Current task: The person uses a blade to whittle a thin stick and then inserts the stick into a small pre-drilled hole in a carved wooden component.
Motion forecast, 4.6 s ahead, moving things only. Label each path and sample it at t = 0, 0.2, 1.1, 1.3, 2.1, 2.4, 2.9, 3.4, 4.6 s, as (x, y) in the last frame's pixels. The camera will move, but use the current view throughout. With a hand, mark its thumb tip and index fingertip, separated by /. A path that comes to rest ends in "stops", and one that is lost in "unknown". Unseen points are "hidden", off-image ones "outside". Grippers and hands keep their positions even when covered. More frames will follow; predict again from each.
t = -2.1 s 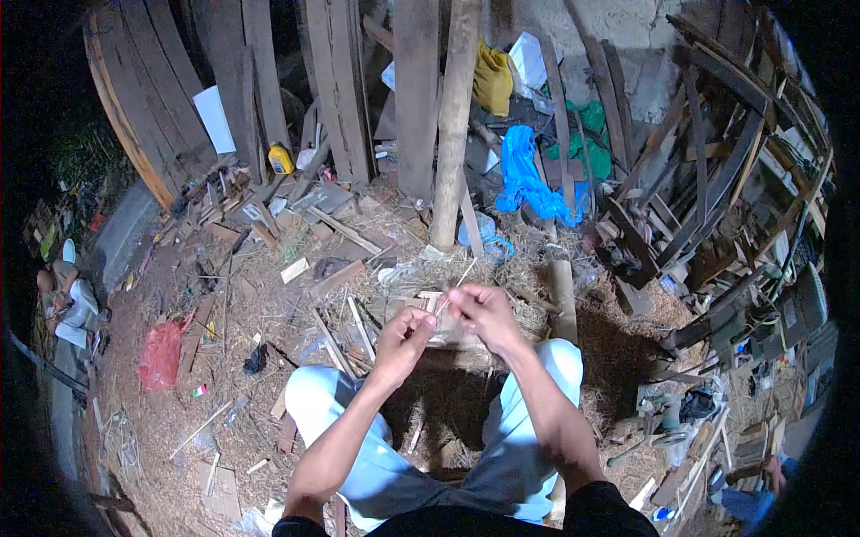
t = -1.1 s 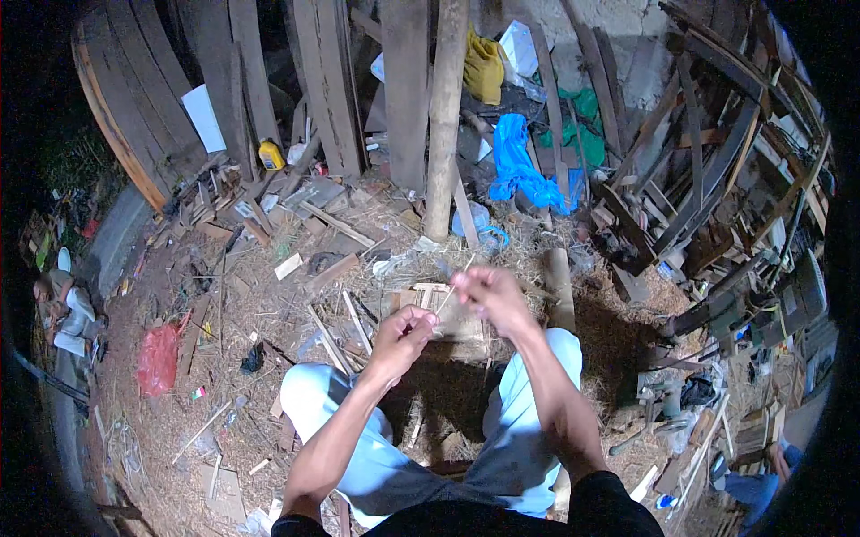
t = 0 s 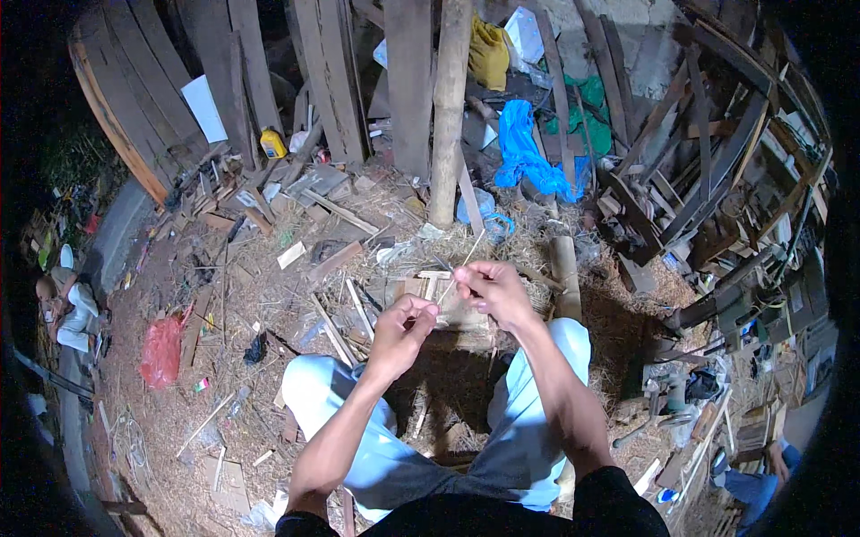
thin wooden stick: (458, 273) (465, 280) (435, 257) (449, 268) (463, 273) (461, 279) (467, 291) (462, 285) (459, 270)
knife with dark handle: (468, 282) (529, 262) (464, 279) (439, 305) (451, 306) (489, 285) (499, 281) (468, 296) (448, 309)
left hand: (434, 310)/(435, 312) (432, 315)/(433, 316) (415, 300)/(417, 300) (424, 310)/(427, 312) (433, 316)/(438, 318) (434, 318)/(437, 320) (441, 321)/(444, 323) (438, 320)/(440, 324) (432, 312)/(433, 318)
right hand: (459, 271)/(458, 283) (519, 231)/(511, 239) (458, 280)/(455, 273) (433, 299)/(428, 298) (448, 294)/(449, 301) (469, 273)/(468, 281) (487, 261)/(487, 273) (472, 271)/(475, 282) (444, 296)/(443, 307)

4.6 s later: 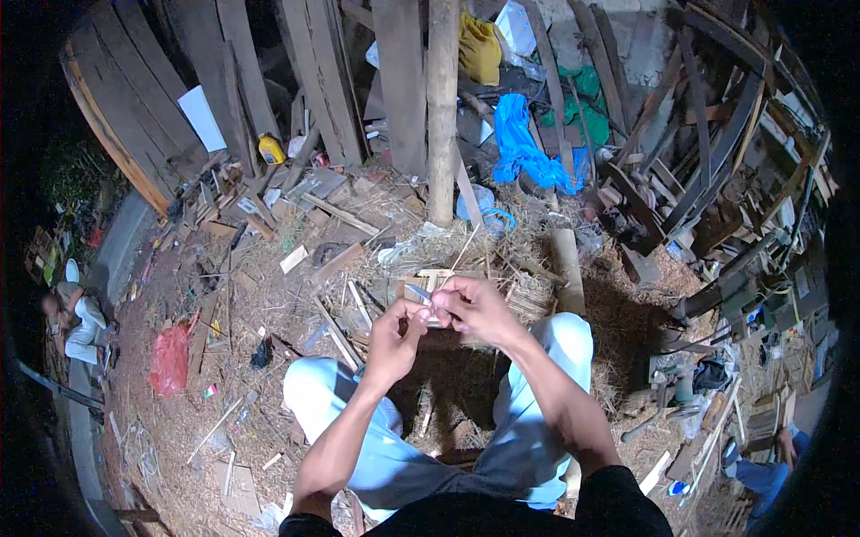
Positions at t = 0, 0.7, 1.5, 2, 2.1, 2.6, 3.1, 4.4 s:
thin wooden stick: (453, 267) (458, 276) (435, 268) (445, 269) (449, 273) (447, 277) (385, 293) (405, 286)
knife with dark handle: (443, 307) (473, 277) (500, 256) (505, 257) (514, 255) (515, 264) (491, 275) (491, 270)
left hand: (427, 310)/(429, 317) (427, 317)/(428, 318) (413, 311)/(417, 318) (419, 315)/(423, 322) (421, 315)/(421, 321) (411, 307)/(409, 305) (437, 282)/(435, 277) (434, 282)/(434, 277)
right hand: (439, 294)/(439, 305) (462, 265)/(464, 283) (496, 250)/(494, 254) (497, 249)/(488, 253) (499, 245)/(491, 251) (489, 253)/(487, 250) (471, 276)/(477, 271) (476, 272)/(472, 265)

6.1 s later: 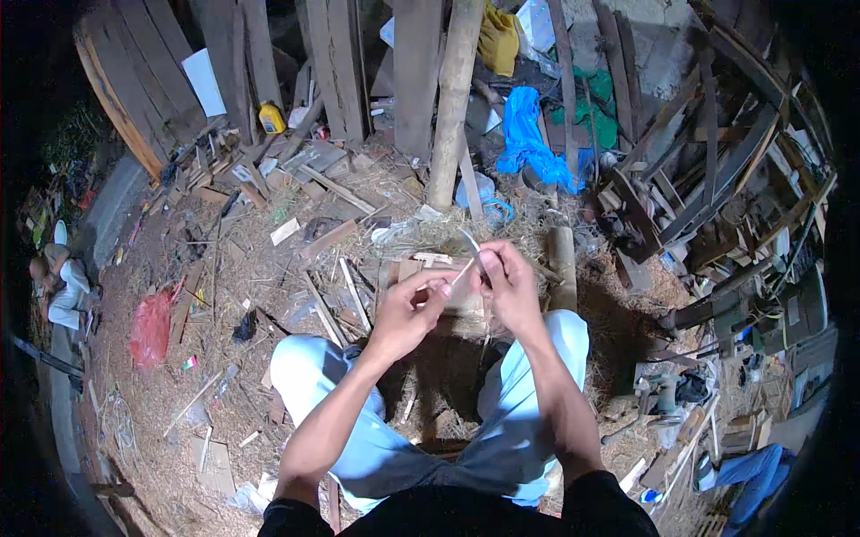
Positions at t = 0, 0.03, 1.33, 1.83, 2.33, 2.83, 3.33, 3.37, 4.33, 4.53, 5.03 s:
thin wooden stick: (453, 282) (453, 281) (464, 279) (464, 270) (471, 264) (464, 271) (458, 266) (453, 264) (485, 248) (487, 260) (483, 251)
knife with dark handle: (485, 267) (487, 267) (495, 278) (482, 280) (477, 288) (498, 273) (523, 273) (517, 276) (475, 293) (499, 277) (495, 280)
left hand: (450, 288)/(455, 278) (449, 290)/(454, 280) (450, 294)/(457, 295) (444, 292)/(448, 293) (446, 290)/(450, 290) (442, 292)/(446, 293) (432, 293)/(440, 299) (430, 291)/(439, 296) (437, 292)/(442, 300) (440, 298)/(442, 305) (437, 294)/(436, 294)
right hand: (483, 253)/(473, 253) (487, 250)/(478, 252) (488, 254)/(482, 267) (474, 263)/(471, 271) (470, 267)/(469, 276) (490, 249)/(485, 259) (514, 234)/(503, 243) (515, 233)/(503, 242) (461, 271)/(457, 280) (489, 252)/(484, 266) (484, 255)/(482, 260)

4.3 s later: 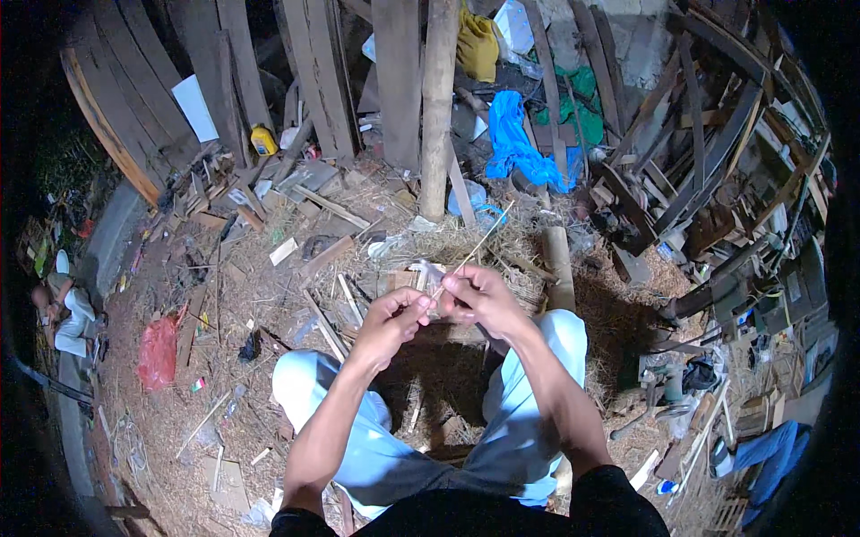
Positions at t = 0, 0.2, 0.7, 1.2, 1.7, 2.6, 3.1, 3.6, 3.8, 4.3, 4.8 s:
thin wooden stick: (470, 255) (473, 266) (469, 258) (472, 250) (475, 265) (475, 272) (472, 263) (448, 284) (423, 358) (419, 342) (384, 319)
knife with dark handle: (464, 299) (487, 282) (483, 285) (465, 302) (514, 282) (528, 275) (500, 284) (485, 272) (459, 284) (491, 263) (482, 278)
left hand: (427, 301)/(432, 308) (430, 306)/(433, 313) (426, 303)/(426, 303) (427, 305)/(428, 300) (428, 305)/(427, 302) (422, 308)/(422, 309) (423, 303)/(426, 309) (421, 304)/(419, 298) (445, 292)/(445, 287) (440, 300)/(444, 291) (445, 294)/(446, 287)
right hand: (449, 279)/(445, 288) (475, 258)/(471, 272) (470, 261)/(469, 266) (453, 277)/(454, 282) (499, 245)/(497, 253) (518, 237)/(517, 246) (481, 257)/(479, 265) (481, 259)/(480, 262) (456, 273)/(455, 277) (475, 268)/(473, 266) (468, 281)/(476, 276)

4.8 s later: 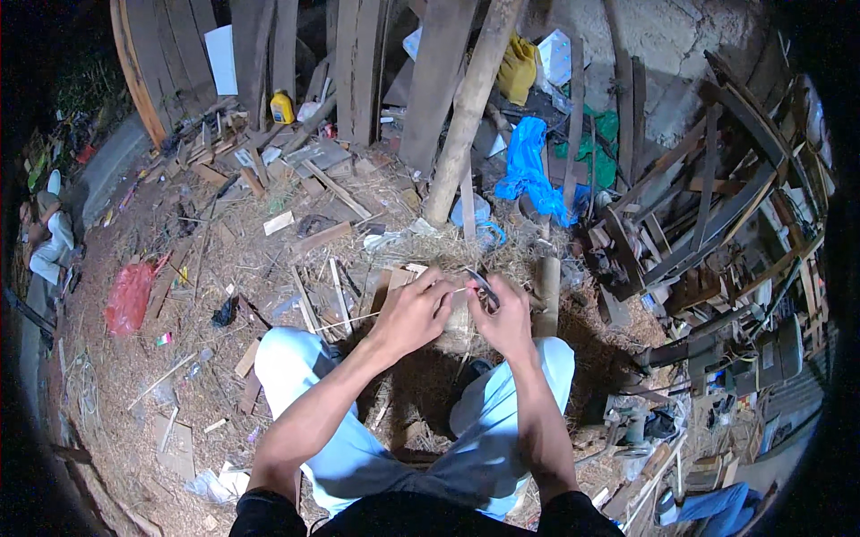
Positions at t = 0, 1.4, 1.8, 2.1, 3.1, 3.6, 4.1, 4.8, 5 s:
thin wooden stick: (383, 311) (380, 314) (438, 291) (444, 291) (449, 292) (453, 288) (455, 297) (450, 285) (449, 288)
knife with dark handle: (488, 291) (476, 289) (489, 291) (480, 298) (467, 296) (454, 306) (470, 302) (524, 304) (455, 300)
left hand: (450, 299)/(452, 292) (444, 293)/(448, 288) (447, 295)/(450, 288) (445, 295)/(447, 289) (437, 306)/(439, 298) (437, 303)/(438, 300) (445, 306)/(447, 306) (433, 301)/(435, 300) (434, 296)/(436, 292)
right hand: (473, 291)/(482, 288) (462, 292)/(472, 290) (472, 291)/(476, 286) (464, 296)/(464, 289) (467, 289)/(467, 278) (454, 293)/(449, 292) (471, 288)/(467, 295) (525, 257)/(520, 261) (457, 285)/(454, 280)

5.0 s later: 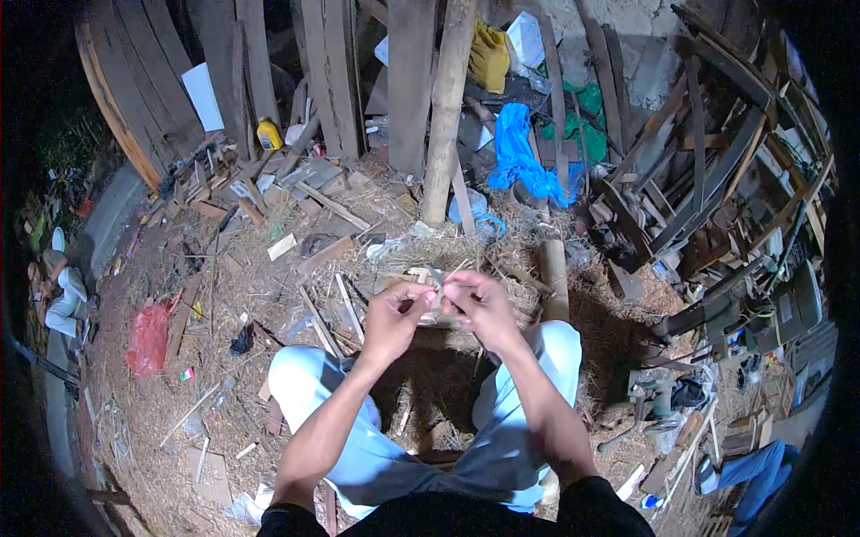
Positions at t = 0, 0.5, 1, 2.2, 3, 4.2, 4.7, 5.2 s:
thin wooden stick: (443, 287) (448, 297) (440, 291) (484, 256) (425, 219) (481, 162) (461, 171) (515, 167)
knife with dark handle: (456, 298) (481, 285) (459, 295) (456, 306) stops
carved I-shaped wooden component: (421, 277) (421, 277) (421, 277) (421, 277) (415, 293) (389, 246) (410, 277) (399, 265)
left hand: (430, 297)/(431, 293) (442, 301)/(443, 295) (430, 299)/(432, 300) (404, 297)/(406, 293) (412, 306)/(412, 310) (384, 255)/(374, 248) (422, 276)/(413, 261) (406, 261)/(394, 238)
right hand: (450, 283)/(447, 279) (473, 271)/(469, 280) (456, 276)/(447, 274) (467, 277)/(466, 277) (463, 256)/(463, 254) (445, 226)/(441, 225) (437, 233)/(432, 234) (474, 211)/(466, 208)

